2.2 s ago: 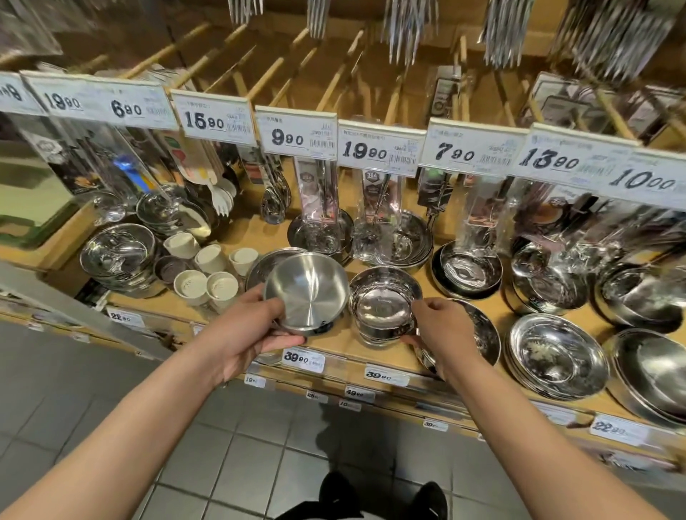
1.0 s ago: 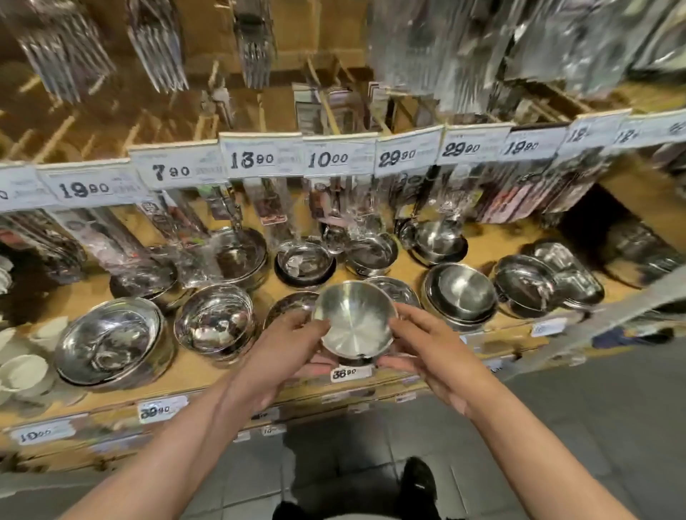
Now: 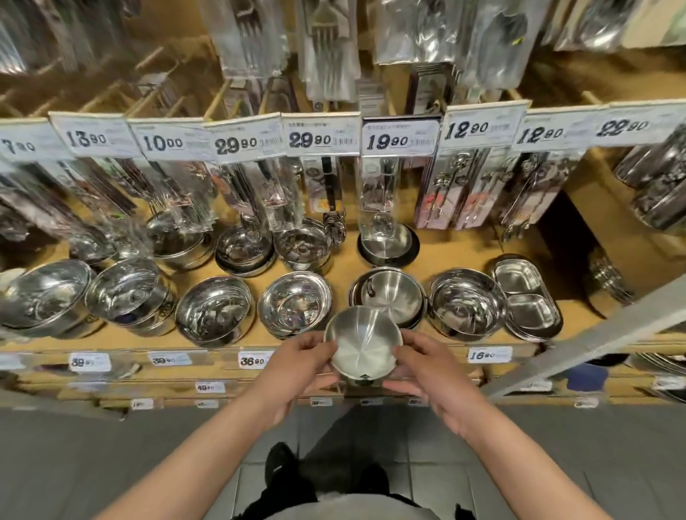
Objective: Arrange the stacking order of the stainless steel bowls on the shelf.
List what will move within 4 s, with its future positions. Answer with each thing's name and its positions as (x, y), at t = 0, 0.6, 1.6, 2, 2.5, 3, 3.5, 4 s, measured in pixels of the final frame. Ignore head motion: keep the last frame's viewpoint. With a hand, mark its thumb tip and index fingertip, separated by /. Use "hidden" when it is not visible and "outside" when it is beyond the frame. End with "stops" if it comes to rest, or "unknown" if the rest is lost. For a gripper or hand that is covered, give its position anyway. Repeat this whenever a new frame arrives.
small brushed steel bowl: (363, 344) (395, 280) (389, 290) stops
left hand: (335, 344)/(340, 346) (364, 286)/(372, 291) (258, 325)/(260, 336) (271, 316)/(265, 321) (275, 322)/(267, 327) (273, 312)/(268, 313) (272, 297)/(268, 305) (261, 308)/(266, 306)
right hand: (390, 348)/(385, 332) (418, 284)/(410, 277) (308, 316)/(313, 313) (320, 311)/(330, 313) (333, 309)/(340, 312) (330, 309)/(340, 314) (332, 312)/(341, 318) (328, 310)/(337, 321)

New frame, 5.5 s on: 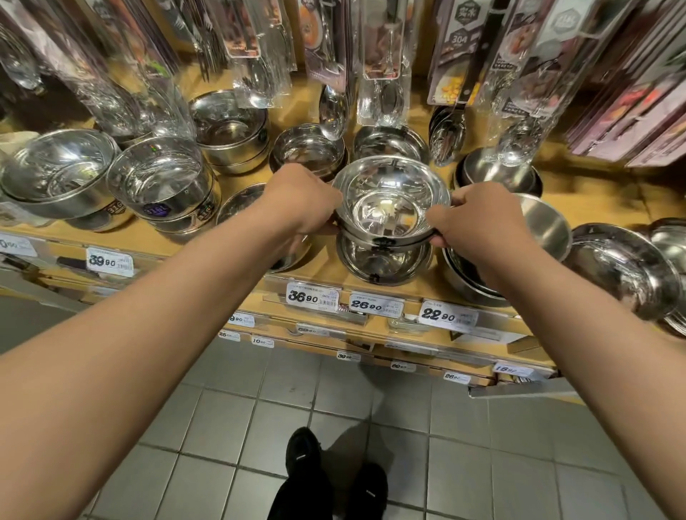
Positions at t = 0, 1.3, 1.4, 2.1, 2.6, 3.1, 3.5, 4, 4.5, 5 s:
shallow polished steel bowl: (390, 199) (386, 231) stops
deep polished steel bowl: (252, 214) (252, 214) (252, 214) (252, 214) (255, 218) (264, 217) (269, 220) (263, 217) stops
left hand: (334, 202)/(337, 209) (327, 229)/(329, 228) (328, 228)/(330, 222) (216, 255)/(220, 258) (213, 239)/(217, 253) (230, 239)/(232, 243) (240, 232)/(246, 238) (235, 242)/(229, 238) (13, 227)/(7, 229) (28, 176)/(23, 201)
right hand: (438, 211)/(445, 224) (425, 249)/(438, 261) (426, 249)/(438, 261) (365, 263)/(364, 256) (271, 235)/(287, 263) (287, 238)/(304, 240) (288, 246)/(307, 232) (292, 245)/(308, 231) (132, 228)/(147, 216) (65, 218)/(88, 213)

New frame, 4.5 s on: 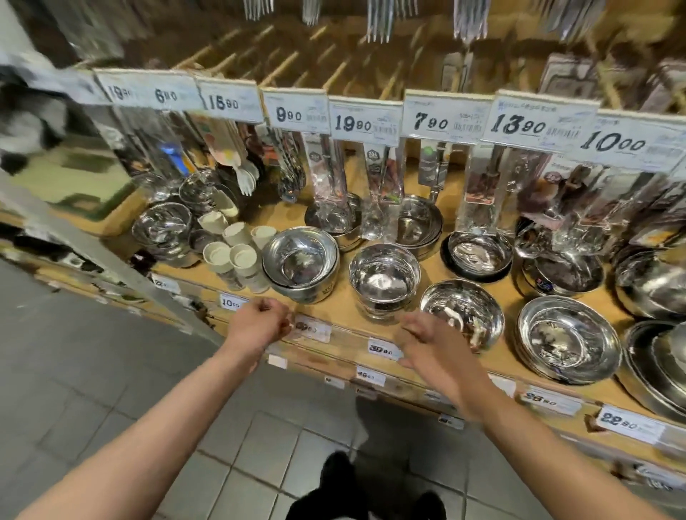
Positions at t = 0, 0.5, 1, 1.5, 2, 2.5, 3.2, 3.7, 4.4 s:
wide-rimmed polished steel bowl: (300, 258) (301, 257) (305, 259) (301, 261) (331, 242) (503, 310) (573, 327) (566, 329) (571, 332)
left hand: (282, 309)/(284, 312) (282, 266)/(276, 284) (284, 277)/(283, 287) (281, 271)/(274, 265) (310, 250)/(300, 232) (461, 292)/(459, 288) (528, 322)/(536, 321) (523, 319)/(521, 310) (521, 318)/(525, 318)
right hand: (393, 329)/(390, 315) (316, 304)/(321, 298) (319, 296)/(327, 295) (314, 296)/(324, 294) (349, 257)/(356, 264) (534, 352)/(537, 329) (617, 356)/(621, 355) (614, 361)/(606, 353) (612, 363)/(614, 361)

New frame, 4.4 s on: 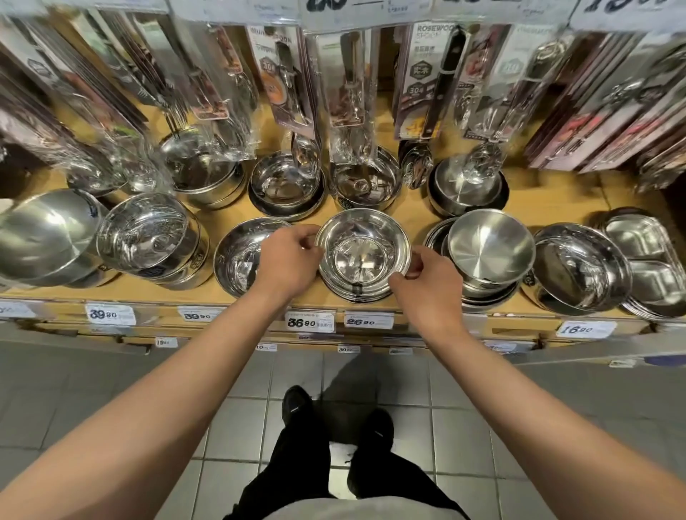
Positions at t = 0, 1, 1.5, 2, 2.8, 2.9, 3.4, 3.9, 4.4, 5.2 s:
deep polished steel bowl: (250, 257) (250, 257) (250, 257) (250, 257) (250, 257) (250, 257) (263, 257) (275, 257) (595, 276) (597, 254)
left hand: (317, 248)/(323, 246) (420, 266)/(428, 263) (460, 246)/(443, 239) (464, 259)/(463, 257) (288, 274)/(291, 273) (255, 282)/(254, 287) (249, 286)/(254, 291) (260, 295)/(265, 298) (557, 319)/(556, 304) (557, 278)/(567, 275)
right hand: (398, 274)/(394, 272) (553, 326)/(556, 308) (595, 287)/(592, 293) (523, 249)/(509, 239) (541, 225)/(532, 214) (567, 224)/(555, 222) (568, 278)/(554, 300) (486, 293)/(472, 307) (682, 292)/(662, 273) (637, 269)/(629, 259)

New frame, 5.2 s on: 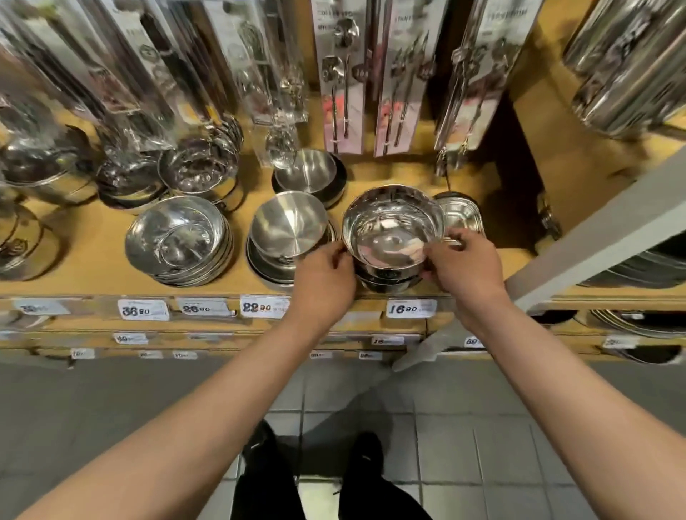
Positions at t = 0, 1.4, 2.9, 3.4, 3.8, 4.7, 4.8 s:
deep polished steel bowl: (393, 231) (418, 195) (407, 212) (401, 221) (390, 225) (389, 232) (389, 233)
deep polished steel bowl: (388, 277) (387, 257) (385, 264) (382, 267) (384, 275) stops
left hand: (344, 252)/(360, 251) (367, 276)/(350, 274) (355, 268)/(369, 278) (368, 288)/(378, 283) (362, 275)/(370, 273) (344, 246)/(347, 260) (345, 245)/(348, 259)
right hand: (427, 243)/(430, 236) (451, 215)/(453, 202) (439, 235)/(439, 224) (433, 237)/(434, 227) (426, 234)/(426, 224) (431, 242)/(428, 252) (431, 244)/(432, 262)

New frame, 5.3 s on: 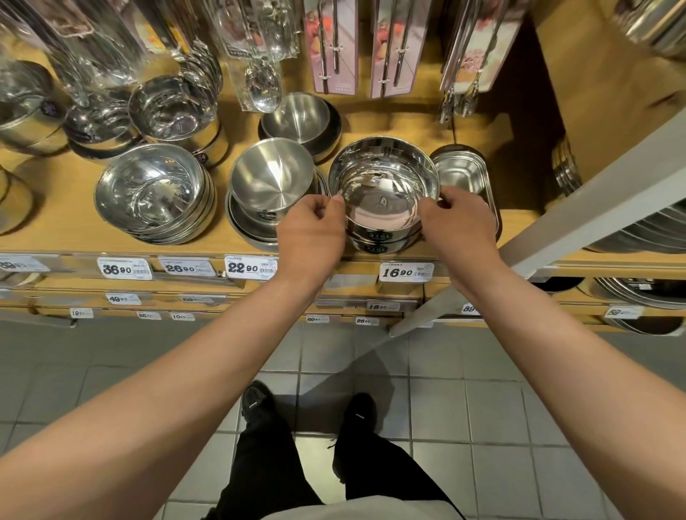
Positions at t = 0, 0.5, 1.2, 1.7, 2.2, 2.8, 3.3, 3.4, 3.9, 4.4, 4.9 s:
small brushed steel bowl: (272, 177) (272, 177) (272, 177) (272, 177) (272, 177) (272, 177) (272, 177) (272, 177) (273, 173) (232, 137) outside
left hand: (336, 193)/(343, 209) (328, 192)/(344, 213) (329, 192)/(347, 215) (222, 230)/(237, 242) (158, 228)/(171, 241) (156, 189)/(172, 204) (169, 184)/(178, 197) (184, 170)/(203, 179) (242, 173)/(253, 184) (196, 142)/(207, 159) outside
right hand: (429, 202)/(429, 221) (430, 193)/(428, 210) (430, 192)/(423, 202) (388, 214)/(383, 201) (299, 228)/(307, 208) (277, 223)/(295, 212) (265, 204)/(290, 196) (270, 198)/(280, 194) (296, 191)/(302, 186) (246, 150)/(265, 145) outside

